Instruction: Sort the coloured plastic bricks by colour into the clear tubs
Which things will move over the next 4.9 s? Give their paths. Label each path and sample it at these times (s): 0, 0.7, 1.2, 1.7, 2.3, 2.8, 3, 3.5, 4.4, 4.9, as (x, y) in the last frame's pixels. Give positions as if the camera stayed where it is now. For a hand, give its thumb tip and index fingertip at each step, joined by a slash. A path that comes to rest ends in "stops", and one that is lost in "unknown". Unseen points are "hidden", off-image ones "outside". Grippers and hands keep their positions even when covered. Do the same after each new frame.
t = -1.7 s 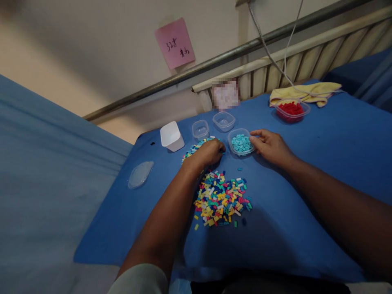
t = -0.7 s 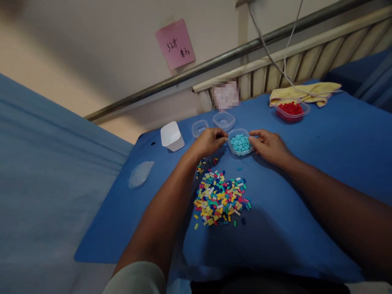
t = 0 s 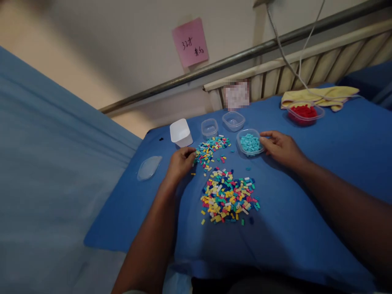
large pile of mixed coloured bricks: (228, 196) (228, 196) (222, 202) (223, 202) (236, 198) (228, 197) stops
left hand: (196, 154)/(197, 152) (203, 167)/(207, 167) (190, 156)/(194, 153) (185, 155)/(191, 148) (201, 163)/(203, 153) (210, 170)/(213, 157) (195, 162)/(200, 156) (196, 166)/(199, 159) (202, 163)/(203, 161) (210, 158)/(212, 159)
right hand: (259, 139)/(258, 137) (262, 140)/(263, 139) (230, 233)/(211, 203) (221, 193)/(208, 180) (217, 174)/(215, 157) (232, 186)/(222, 169) (234, 191)/(221, 174) (240, 172)/(231, 174) (236, 165)/(234, 178) (234, 163)/(235, 176)

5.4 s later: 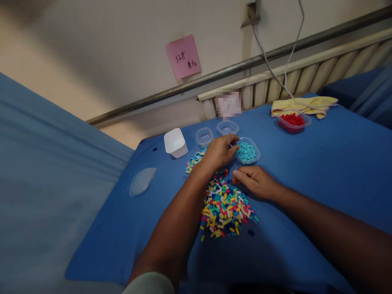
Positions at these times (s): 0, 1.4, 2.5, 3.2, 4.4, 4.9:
left hand: (236, 148)/(238, 144) (193, 165)/(196, 164) (190, 174)/(195, 169) (194, 170)/(193, 168) (236, 150)/(238, 146) unknown

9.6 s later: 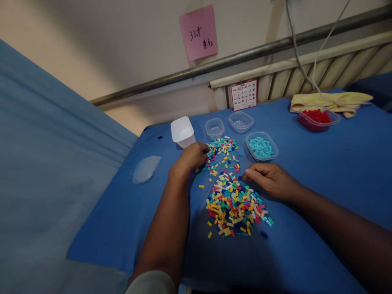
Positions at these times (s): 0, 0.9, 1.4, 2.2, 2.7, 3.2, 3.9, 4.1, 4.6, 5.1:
left hand: (204, 157)/(209, 152) (207, 162)/(212, 160) (208, 162)/(216, 158) (213, 151)/(214, 149) (221, 144)/(219, 143) (242, 144)/(246, 137) (209, 159)/(213, 160) (206, 157)/(212, 158) (212, 159)/(212, 162) (214, 154)/(215, 156)

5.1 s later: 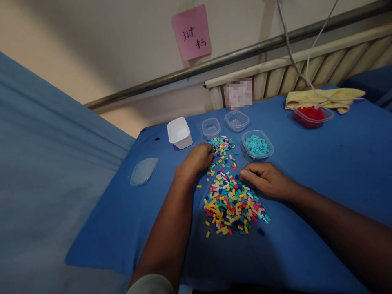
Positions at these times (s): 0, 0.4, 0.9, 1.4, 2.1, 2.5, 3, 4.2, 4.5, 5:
clear tub of turquoise bricks: (257, 146) (257, 146) (257, 146) (257, 146) (257, 146) (257, 146) (257, 146) (257, 146) (256, 145) (264, 140)
left hand: (211, 154)/(212, 156) (211, 156)/(214, 156) (223, 152)/(224, 151) (253, 147)/(257, 145) (226, 164)/(221, 152) (224, 147)/(220, 139) (230, 155)/(219, 142) (236, 179)/(225, 161) (237, 189)/(230, 170) (207, 161)/(212, 154)
right hand: (240, 174)/(242, 183) (240, 174)/(242, 183) (240, 172)/(242, 182) (239, 172)/(246, 182) (239, 172)/(243, 183) (239, 173)/(244, 183) (238, 173)/(249, 183) (251, 167)/(247, 167) (256, 159)/(253, 158) (259, 161)/(255, 159)

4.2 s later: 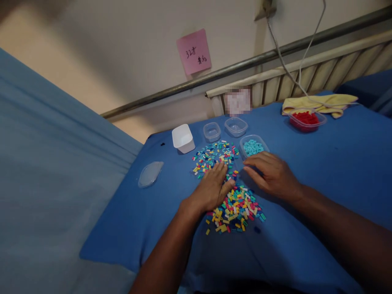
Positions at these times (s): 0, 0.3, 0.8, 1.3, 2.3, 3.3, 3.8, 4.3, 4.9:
clear tub of turquoise bricks: (254, 148) (253, 148) (260, 144) stops
left hand: (234, 180)/(225, 164) (234, 189)/(229, 172) (208, 164)/(212, 157) (202, 161)/(206, 157) (208, 166)/(215, 161) (212, 167)/(218, 166) (210, 168)/(216, 167) (209, 167)/(215, 167) (218, 158)/(222, 157)
right hand: (246, 169)/(243, 168) (252, 162)/(250, 161) (254, 163)/(251, 161) (244, 177)/(242, 178) (244, 176)/(242, 179) (245, 177)/(243, 179) (245, 178)/(244, 179) (245, 177)/(243, 178) (243, 174)/(240, 176)

